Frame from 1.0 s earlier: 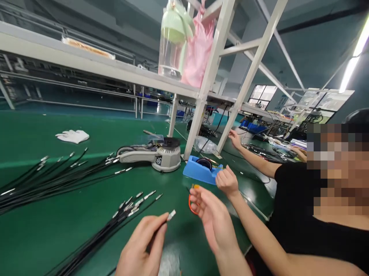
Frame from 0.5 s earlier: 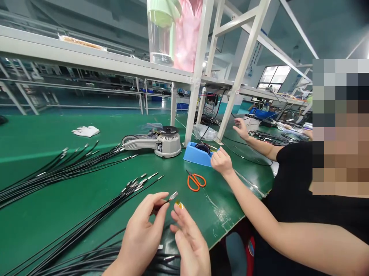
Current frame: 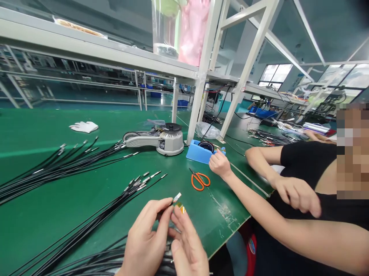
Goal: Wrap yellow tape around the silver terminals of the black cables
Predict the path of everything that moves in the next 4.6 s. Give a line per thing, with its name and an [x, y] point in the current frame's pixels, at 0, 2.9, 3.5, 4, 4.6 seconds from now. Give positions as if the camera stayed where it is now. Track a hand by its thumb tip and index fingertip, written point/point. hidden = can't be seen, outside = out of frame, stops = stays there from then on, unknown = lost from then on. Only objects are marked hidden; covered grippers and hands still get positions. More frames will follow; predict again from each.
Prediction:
black cable with silver terminal: [177, 198] [180, 206] [180, 205] [183, 207] [184, 210]
left hand: [170, 212]/[172, 205] [167, 224]/[178, 216] [167, 223]/[177, 211] [175, 218]/[179, 212] [176, 215]/[178, 222]

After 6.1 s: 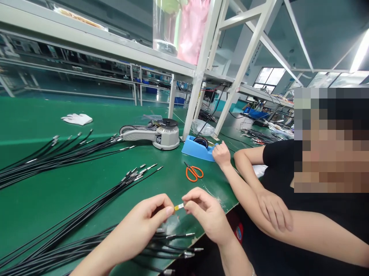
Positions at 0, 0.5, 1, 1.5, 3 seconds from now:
black cable with silver terminal: [180, 206] [187, 214] [186, 211] [189, 214] hidden
piece of yellow tape: [176, 208] [182, 210] [187, 211] [190, 214] hidden
left hand: [177, 206]/[169, 221] [189, 211]/[182, 225] [155, 221]/[158, 229] [188, 215]/[182, 229] [164, 168]/[161, 171]
right hand: [186, 205]/[182, 204] [189, 213]/[190, 219] [192, 208]/[194, 214] [195, 211]/[197, 219] [198, 201]/[197, 210]

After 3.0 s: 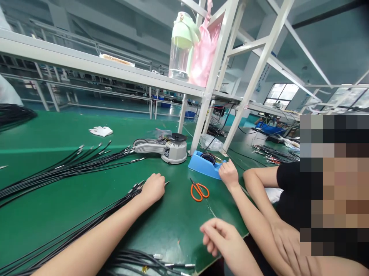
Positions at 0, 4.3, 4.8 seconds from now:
left hand: [170, 182]/[167, 185] [158, 222]/[171, 211] [160, 220]/[172, 207]

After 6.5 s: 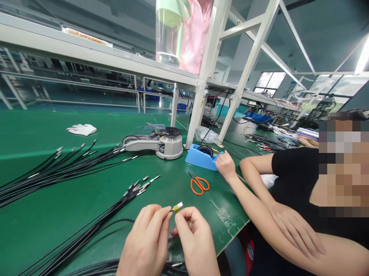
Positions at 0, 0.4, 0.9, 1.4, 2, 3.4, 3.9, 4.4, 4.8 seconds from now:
black cable with silver terminal: [178, 206] [177, 209] [177, 210] [174, 226] [190, 223] [196, 238] [190, 231] hidden hidden
piece of yellow tape: [176, 209] [176, 212] [175, 212] [173, 229] [188, 224] [196, 238] [190, 231] hidden hidden
left hand: [166, 219]/[172, 213] [172, 217]/[172, 228] [173, 214]/[170, 231] [171, 234]/[159, 248] [185, 228]/[187, 238] [195, 241]/[191, 256] unknown
right hand: [176, 212]/[175, 222] [177, 216]/[175, 222] [177, 215]/[173, 223] [177, 229]/[176, 230] [195, 221]/[194, 228] [201, 235]/[203, 243] [196, 230]/[197, 233] unknown

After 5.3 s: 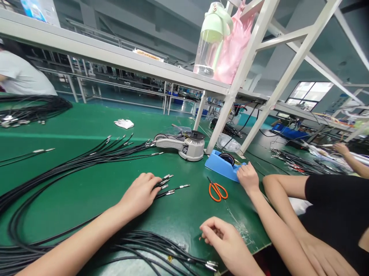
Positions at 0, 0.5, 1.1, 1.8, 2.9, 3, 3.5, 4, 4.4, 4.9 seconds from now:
black cable with silver terminal: hidden [174, 193] [178, 203] hidden [176, 190] [176, 195] [181, 202] stops
piece of yellow tape: hidden hidden hidden hidden [181, 152] [183, 175] [179, 208] [178, 205] [178, 203] [178, 201]
left hand: [160, 188]/[163, 184] [171, 194]/[173, 196] [168, 207]/[170, 210] unknown
right hand: [203, 227]/[203, 238] [201, 211]/[197, 217] [180, 201]/[180, 206] [191, 168]/[191, 171] [180, 147]/[179, 150] [182, 174]/[182, 178] [180, 207]/[179, 213] [179, 203]/[178, 210] stops

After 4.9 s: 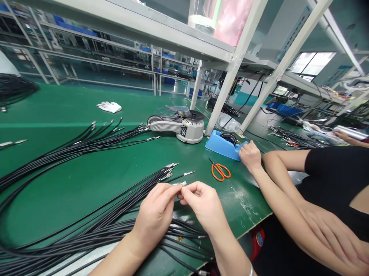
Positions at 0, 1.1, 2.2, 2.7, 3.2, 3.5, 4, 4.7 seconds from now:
black cable with silver terminal: [183, 184] [182, 184] [180, 185] [175, 201] [185, 196] [186, 204] [191, 209] [187, 206]
piece of yellow tape: [181, 186] [180, 186] [177, 188] [174, 202] [185, 196] [187, 201] [190, 209] [186, 206]
left hand: [173, 193]/[184, 188] [175, 191]/[179, 191] [178, 189]/[173, 201] [176, 203]/[169, 215] [183, 199]/[186, 202] [186, 203]/[185, 215] [185, 202]/[186, 211] [175, 210]/[175, 219]
right hand: [180, 188]/[181, 194] [179, 190]/[179, 194] [180, 191]/[177, 194] [179, 202]/[173, 198] [190, 197]/[188, 202] [191, 205]/[189, 207] [194, 211]/[193, 217] [193, 204]/[193, 211]

